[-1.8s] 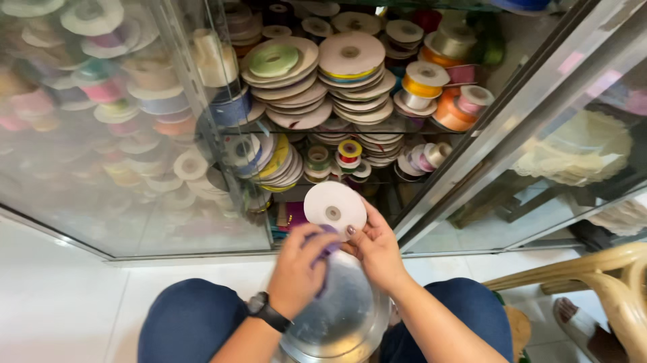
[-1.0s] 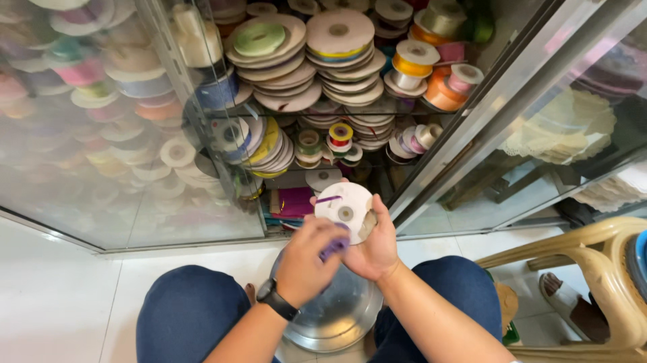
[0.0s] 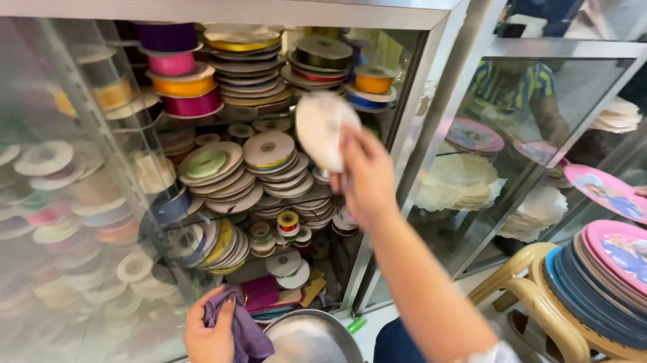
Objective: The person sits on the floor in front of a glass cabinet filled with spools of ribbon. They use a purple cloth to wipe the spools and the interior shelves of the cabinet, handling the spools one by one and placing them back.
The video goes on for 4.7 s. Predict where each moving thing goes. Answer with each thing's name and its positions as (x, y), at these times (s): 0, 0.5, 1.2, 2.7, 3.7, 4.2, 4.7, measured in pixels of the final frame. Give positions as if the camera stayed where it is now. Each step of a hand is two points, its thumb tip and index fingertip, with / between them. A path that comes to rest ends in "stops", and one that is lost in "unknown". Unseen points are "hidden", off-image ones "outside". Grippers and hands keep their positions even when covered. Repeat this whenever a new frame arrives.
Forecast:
purple cloth: (241, 325) (246, 322) (253, 336) (269, 346) (278, 333) outside (302, 320)
white spool of purple ribbon: (327, 131) (320, 36) hidden hidden hidden hidden hidden
left hand: (230, 305)/(221, 293) (240, 308)/(231, 295) (246, 310)/(238, 300) (245, 312)/(248, 304) (242, 314)/(252, 322) (255, 316)/(261, 328) (272, 344)/(270, 340)
right hand: (345, 143)/(338, 135) (331, 50)/(329, 34) (296, 270)/(285, 261) (298, 342)/(284, 326) (301, 336)/(298, 307) outside (326, 288)/(321, 290)

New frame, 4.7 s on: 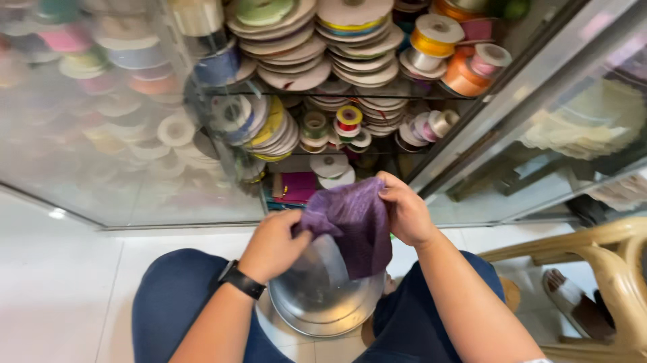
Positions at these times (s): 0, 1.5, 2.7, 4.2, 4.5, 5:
purple cloth: (349, 224) (327, 227) (268, 219) (323, 212) (285, 211) (337, 237)
white spool of green ribbon: (329, 163) (329, 163) (329, 163) (327, 182) (319, 207) (344, 205)
left hand: (314, 237)/(313, 233) (313, 249)/(285, 230) (249, 213)/(261, 183) (333, 237)/(324, 219) (284, 208)/(273, 190) (335, 259)/(345, 239)
right hand: (381, 199)/(374, 200) (355, 229)/(353, 231) (357, 202)/(347, 200) (349, 209)/(349, 214) (341, 220)/(344, 198) (370, 196)/(337, 185)

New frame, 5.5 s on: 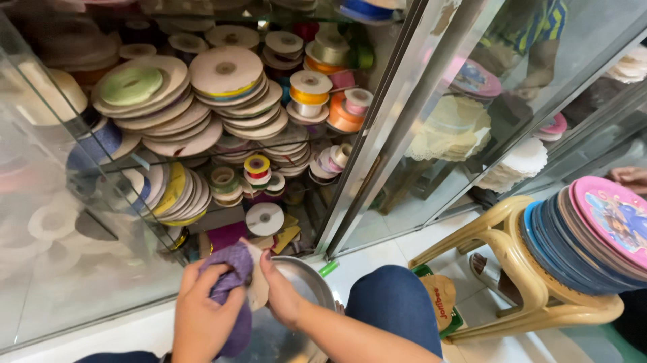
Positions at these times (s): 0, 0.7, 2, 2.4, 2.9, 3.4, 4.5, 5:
purple cloth: (233, 282) (231, 275) (255, 288) (255, 291) (258, 289) (251, 289) (242, 280) (228, 265)
white spool of green ribbon: (257, 274) (254, 271) (286, 239) (288, 187) (288, 135) stops
white spool of dark green ribbon: (265, 219) (265, 219) (265, 219) (265, 219) (265, 219) (265, 219) (243, 263) (245, 262)
left hand: (238, 294)/(231, 274) (239, 290)/(233, 268) (259, 317)/(260, 294) (259, 314)/(258, 299) (260, 315)/(261, 301) (255, 315)/(256, 296) (242, 285)/(259, 265) (220, 265)/(226, 246)
right hand: (269, 256)/(239, 245) (267, 254)/(239, 243) (294, 235)/(266, 228) (310, 196)/(317, 199) (309, 142)/(313, 138) (315, 184)/(320, 181) (262, 281)/(255, 240) (263, 270)/(256, 246)

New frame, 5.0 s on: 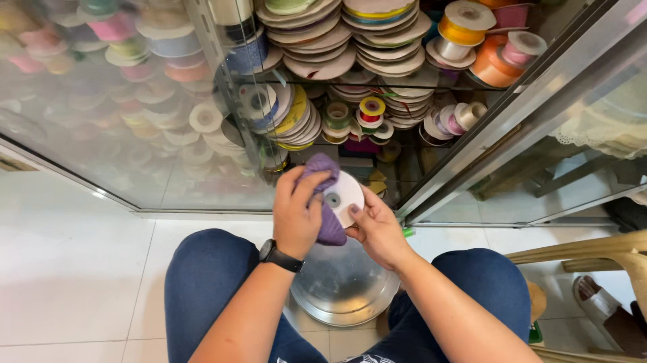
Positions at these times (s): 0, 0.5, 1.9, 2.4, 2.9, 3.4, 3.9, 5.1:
purple cloth: (323, 197) (327, 194) (383, 231) (371, 224) (361, 230) (329, 207) (301, 202) (286, 187)
white spool of dark green ribbon: (337, 200) (345, 186) (376, 201) (376, 204) (370, 205) (363, 212) (379, 203) (357, 83)
left hand: (317, 195)/(326, 179) (326, 207)/(335, 192) (374, 260)/(399, 251) (360, 254)/(383, 244) (352, 249)/(375, 237) (325, 215)/(341, 203) (295, 182)/(306, 172) (276, 167)/(281, 153)
right hand: (351, 211)/(349, 189) (369, 194)/(363, 174) (394, 182)/(363, 171) (395, 184)/(364, 175) (385, 187)/(356, 178) (371, 186)/(342, 180) (413, 173)/(366, 183) (364, 77)/(360, 86)

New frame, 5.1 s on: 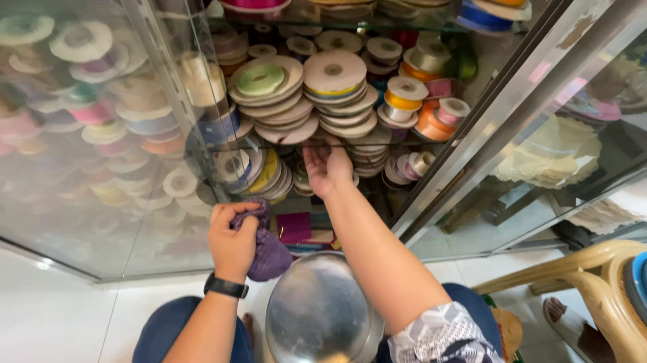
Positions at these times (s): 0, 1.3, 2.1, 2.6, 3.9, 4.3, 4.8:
purple cloth: (263, 244) (277, 243) (312, 259) (312, 259) (284, 106) (393, 90) (323, 92)
left hand: (252, 225)/(257, 212) (265, 221)/(265, 201) (320, 250)/(310, 230) (320, 252)/(312, 230) (325, 248)/(330, 231) (320, 252)/(328, 236) (334, 254)/(337, 240)
right hand: (329, 139)/(326, 146) (319, 255)/(316, 243) (324, 258)/(329, 263) (316, 282)/(318, 269) (294, 82)/(289, 67) (415, 76)/(411, 79) (342, 66)/(339, 51)

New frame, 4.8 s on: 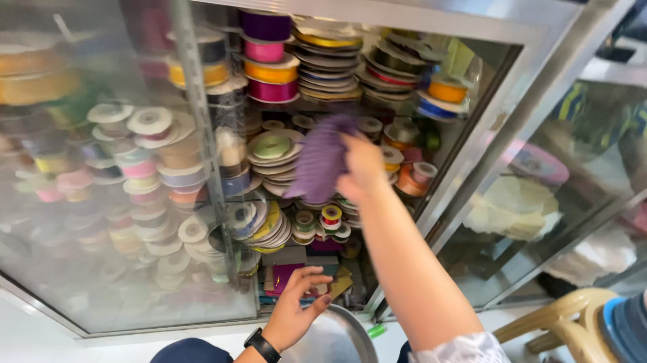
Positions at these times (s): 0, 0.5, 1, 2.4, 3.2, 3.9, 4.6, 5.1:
purple cloth: (321, 158) (300, 188) (385, 157) (317, 305) (316, 313) (302, 300) (316, 305) (327, 288)
left hand: (329, 300)/(331, 287) (328, 302)/(329, 285) (329, 304)/(331, 285) (288, 278)/(297, 274) (313, 305)/(305, 311) (300, 291)/(298, 299) (283, 278)/(298, 281) (303, 299)/(304, 303)
right hand: (336, 140)/(334, 129) (315, 167)/(300, 172) (416, 142)/(414, 145) (332, 324)/(327, 292) (333, 312)/(323, 279) outside (348, 285)/(344, 286) (360, 268)/(358, 271)

